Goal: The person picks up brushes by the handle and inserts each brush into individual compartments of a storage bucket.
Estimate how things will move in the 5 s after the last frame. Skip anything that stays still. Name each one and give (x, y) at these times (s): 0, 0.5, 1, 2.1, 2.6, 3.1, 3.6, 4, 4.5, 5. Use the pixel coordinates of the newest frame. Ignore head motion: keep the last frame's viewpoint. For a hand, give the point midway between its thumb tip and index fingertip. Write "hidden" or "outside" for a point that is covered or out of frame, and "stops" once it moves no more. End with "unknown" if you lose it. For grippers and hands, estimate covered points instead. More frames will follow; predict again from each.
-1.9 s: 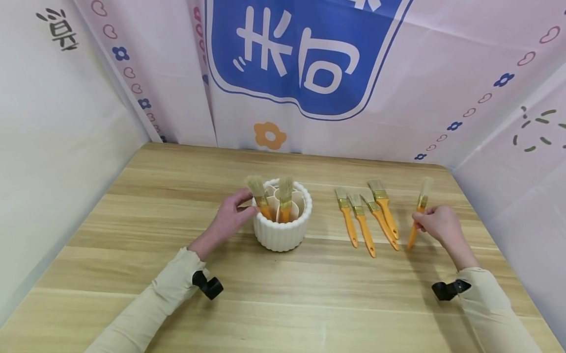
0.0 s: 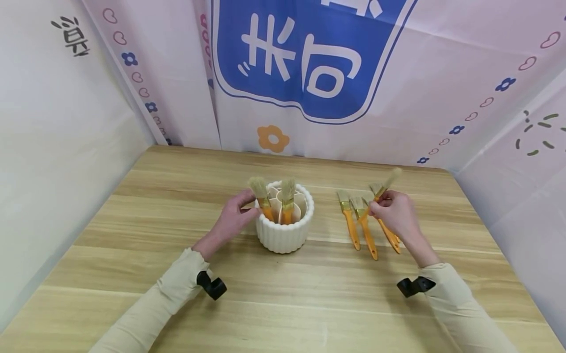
narrow orange-handled paintbrush: (377, 197) (368, 193) (353, 186) (345, 178) (318, 192) (308, 199) (305, 207) stops
right hand: (364, 203) (352, 198) (336, 191) (326, 184) (304, 197) (298, 206) (319, 207) (350, 211) (368, 213) (377, 214)

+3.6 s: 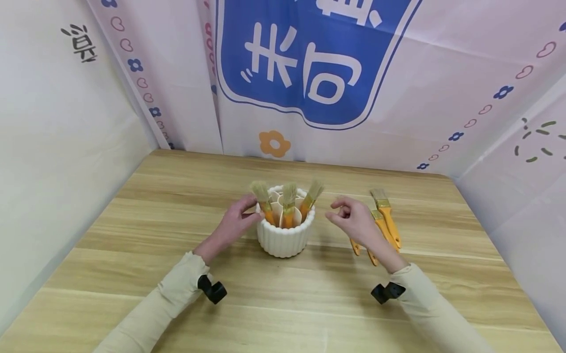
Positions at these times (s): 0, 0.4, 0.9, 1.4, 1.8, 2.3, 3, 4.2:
right hand: (320, 211) (351, 215) (368, 217) (377, 219) (380, 219) (383, 220) (390, 223) (388, 219)

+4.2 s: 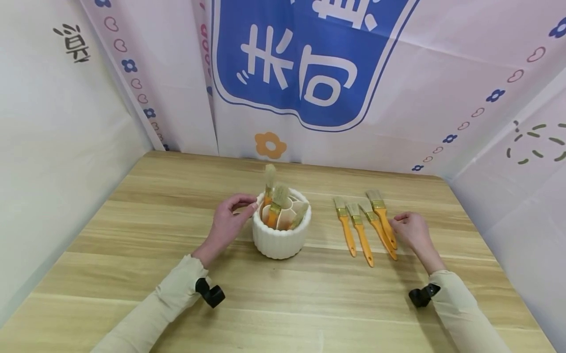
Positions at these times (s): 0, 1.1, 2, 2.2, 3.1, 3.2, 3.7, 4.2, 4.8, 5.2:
wide orange-handled paintbrush: (382, 214) (380, 212) (391, 204) (394, 201) (382, 193) (380, 193) (368, 190) (359, 189) (346, 186) (334, 184)
right hand: (383, 220) (376, 224) (383, 217) (384, 214) (372, 206) (369, 206) (357, 203) (347, 200) (335, 199) (323, 195)

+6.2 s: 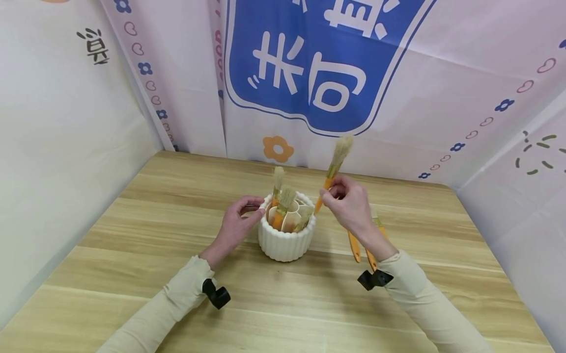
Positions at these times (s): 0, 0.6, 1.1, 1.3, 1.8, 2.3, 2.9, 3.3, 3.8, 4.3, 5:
wide orange-handled paintbrush: (330, 178) (313, 197) (312, 199) (307, 202) (303, 206) stops
right hand: (315, 192) (304, 211) (303, 215) (303, 214) (320, 218) (356, 224) (372, 227) (378, 229) (383, 231) (383, 232) (375, 233)

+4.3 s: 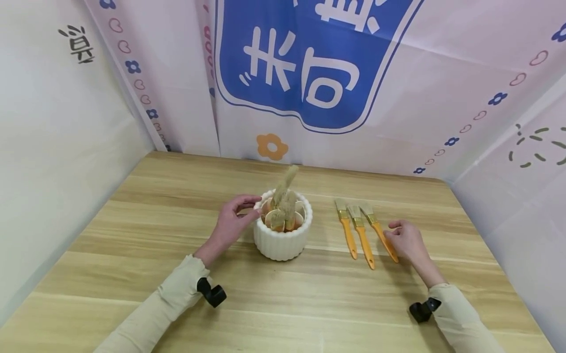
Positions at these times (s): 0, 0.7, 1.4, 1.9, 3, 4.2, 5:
narrow orange-handled paintbrush: (378, 230) (378, 229) (379, 231) (387, 222) (379, 209) (361, 204) (351, 200)
right hand: (379, 229) (371, 230) (373, 234) (378, 228) (371, 216) (352, 211) (339, 206)

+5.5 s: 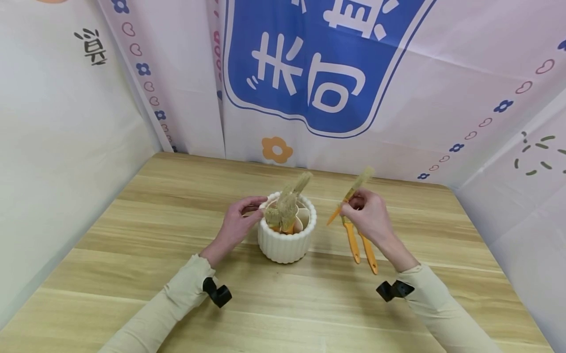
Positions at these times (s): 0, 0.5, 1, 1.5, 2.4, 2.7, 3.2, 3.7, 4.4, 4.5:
narrow orange-handled paintbrush: (348, 198) (341, 193) (340, 190) (331, 187) (305, 194) (300, 199) (298, 201) (295, 200) stops
right hand: (335, 204) (328, 200) (326, 196) (318, 192) (294, 204) (293, 210) (291, 212) (290, 211) (319, 212) (326, 214)

